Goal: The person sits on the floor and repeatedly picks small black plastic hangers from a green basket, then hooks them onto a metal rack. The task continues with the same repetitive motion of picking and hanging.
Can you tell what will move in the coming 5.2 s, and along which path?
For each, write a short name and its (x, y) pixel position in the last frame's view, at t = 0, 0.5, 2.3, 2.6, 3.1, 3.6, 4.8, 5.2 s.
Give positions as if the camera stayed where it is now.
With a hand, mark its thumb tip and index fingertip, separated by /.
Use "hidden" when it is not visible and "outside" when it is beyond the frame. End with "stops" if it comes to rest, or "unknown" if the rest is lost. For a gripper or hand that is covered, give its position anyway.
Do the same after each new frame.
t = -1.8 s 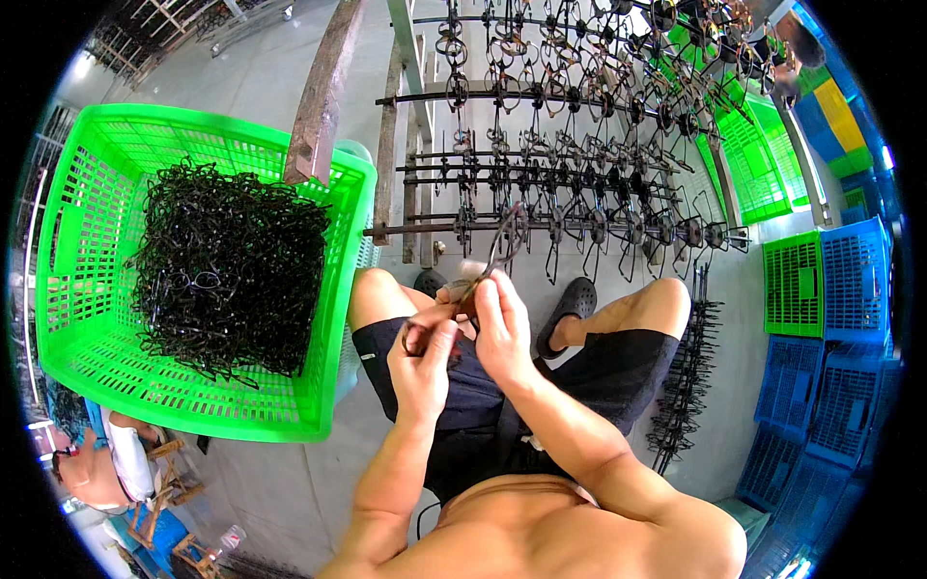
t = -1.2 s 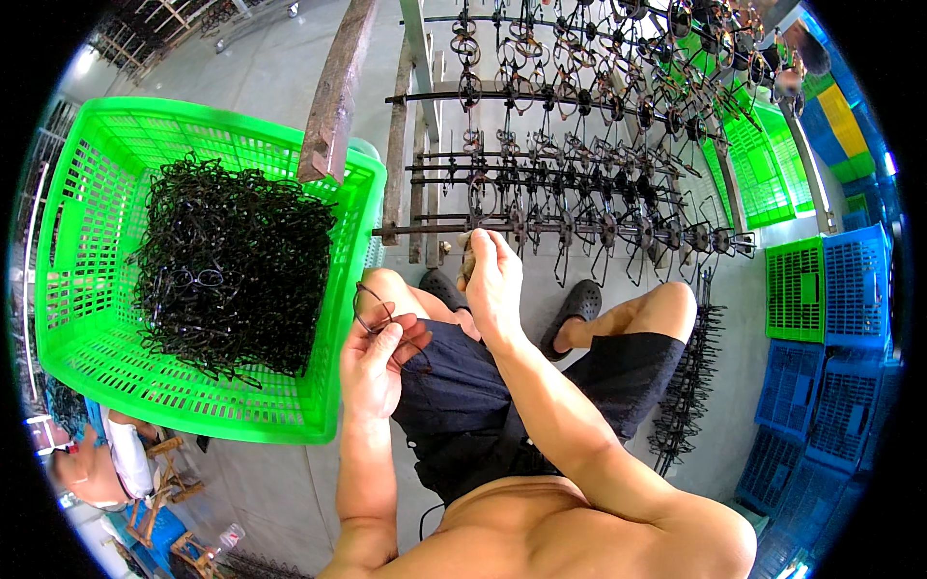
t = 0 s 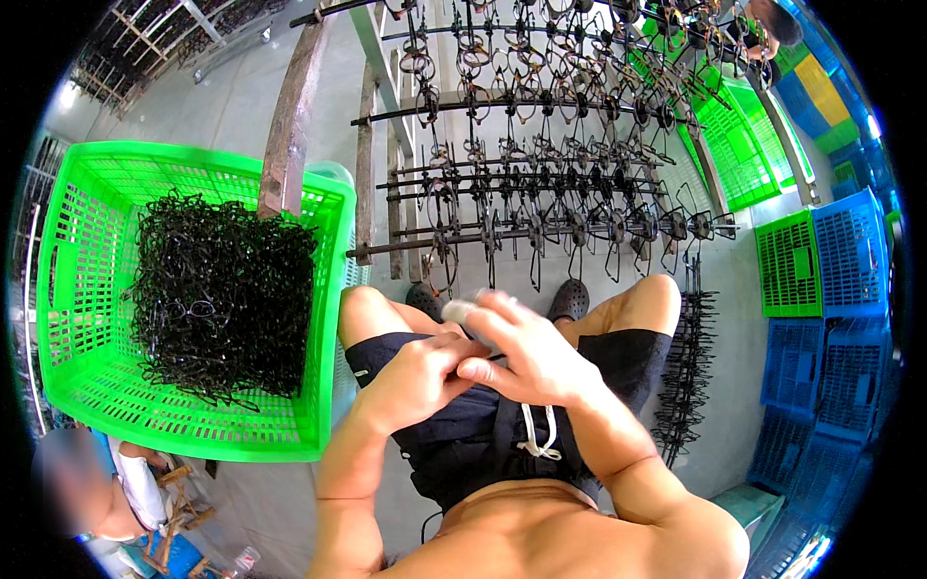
dark eyeglass frame: (419, 275) (443, 251) (447, 264) (447, 264) (447, 264) (447, 264) hidden hidden
dark eyeglass frame: hidden hidden (355, 343) (580, 304) (568, 254) (558, 245) (643, 274) (599, 250)
dark eyeglass frame: hidden hidden hidden hidden hidden (237, 275) (394, 385) (421, 333)
left hand: (479, 373)/(481, 350) (449, 223)/(454, 226) (291, 321)/(327, 320) (310, 310)/(298, 313) (304, 310)/(304, 319) (232, 289)/(233, 291) (315, 356)/(336, 364) (382, 359)/(384, 337)
right hand: (466, 368)/(463, 313) (514, 249)/(500, 237) (365, 341)/(365, 353) (589, 302)/(580, 293) (584, 246)/(582, 243) (569, 221)/(569, 230) (652, 275)/(646, 266) (614, 233)/(609, 233)

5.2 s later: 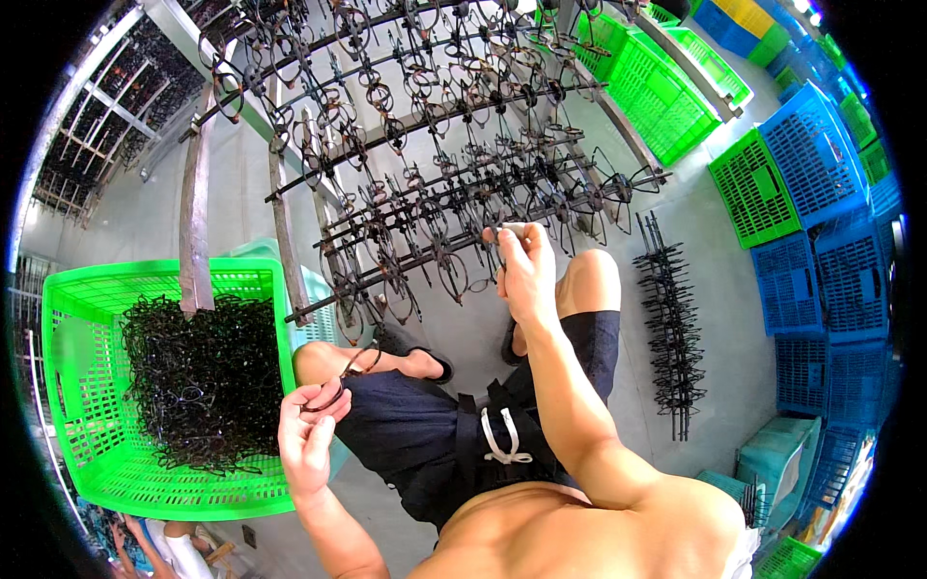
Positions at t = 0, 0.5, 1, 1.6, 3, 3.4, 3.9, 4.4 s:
dark eyeglass frame: (345, 378) (394, 352) (453, 350) (566, 233) hidden hidden hidden hidden
dark eyeglass frame: hidden hidden hidden hidden (292, 448) (614, 241) (603, 221) (595, 208)
dark eyeglass frame: hidden hidden hidden hidden (242, 407) (213, 421) (258, 396) (305, 394)
left hand: (316, 407)/(315, 388) (343, 373)/(345, 349) (392, 361)/(394, 327) (265, 392)/(256, 381) (257, 425)/(247, 425) (221, 434)/(202, 413) (244, 393)/(245, 400) (299, 400)/(291, 382)
right hand: (506, 232)/(504, 233) (498, 224)/(506, 225) (469, 345)/(466, 340) (571, 215)/(567, 216) (303, 444)/(298, 436) (633, 238)/(625, 234) (597, 210)/(598, 201) (594, 204)/(596, 200)

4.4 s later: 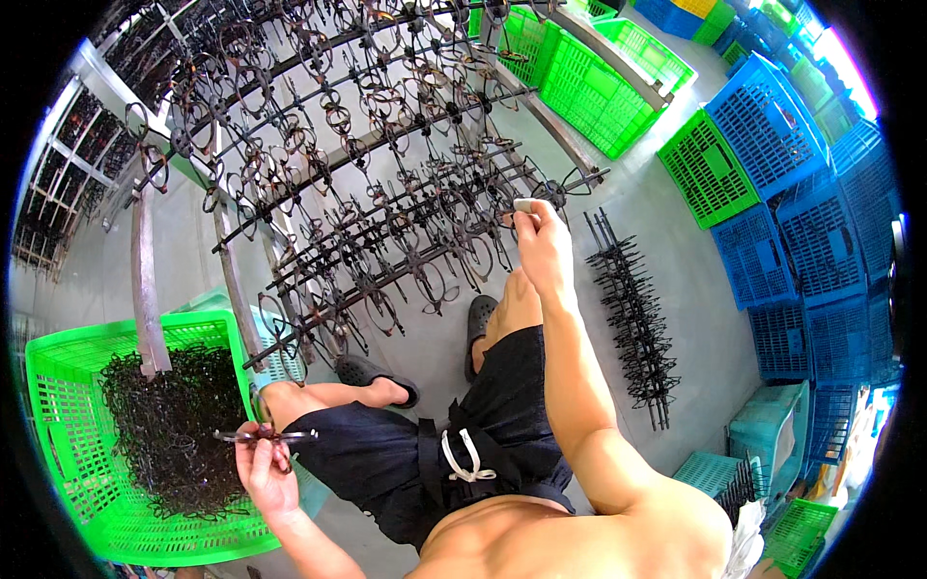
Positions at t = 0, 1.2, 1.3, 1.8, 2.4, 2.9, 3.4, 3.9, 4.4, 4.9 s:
dark eyeglass frame: (521, 220) (573, 228) (558, 218) (553, 209) (548, 208) hidden hidden hidden hidden hidden
dark eyeglass frame: (267, 436) (447, 383) (452, 385) (477, 367) (477, 336) (560, 223) (586, 194) (583, 190) (585, 185) hidden
left hand: (262, 442)/(253, 427) (436, 355)/(455, 349) (439, 358)/(454, 346) (486, 385)/(475, 351) (462, 360)/(464, 342) (484, 297)/(479, 295) (210, 400)/(201, 402) (220, 414)/(220, 422) (237, 417)/(244, 429) (247, 429)/(239, 435)
right hand: (519, 216)/(521, 211) (584, 232)/(576, 229) (562, 216)/(558, 213) (557, 199)/(555, 199) (549, 197)/(552, 199) (550, 238)/(551, 220) (594, 189)/(588, 187) (590, 184)/(588, 186) (591, 188)/(599, 183) (555, 192)/(556, 188)

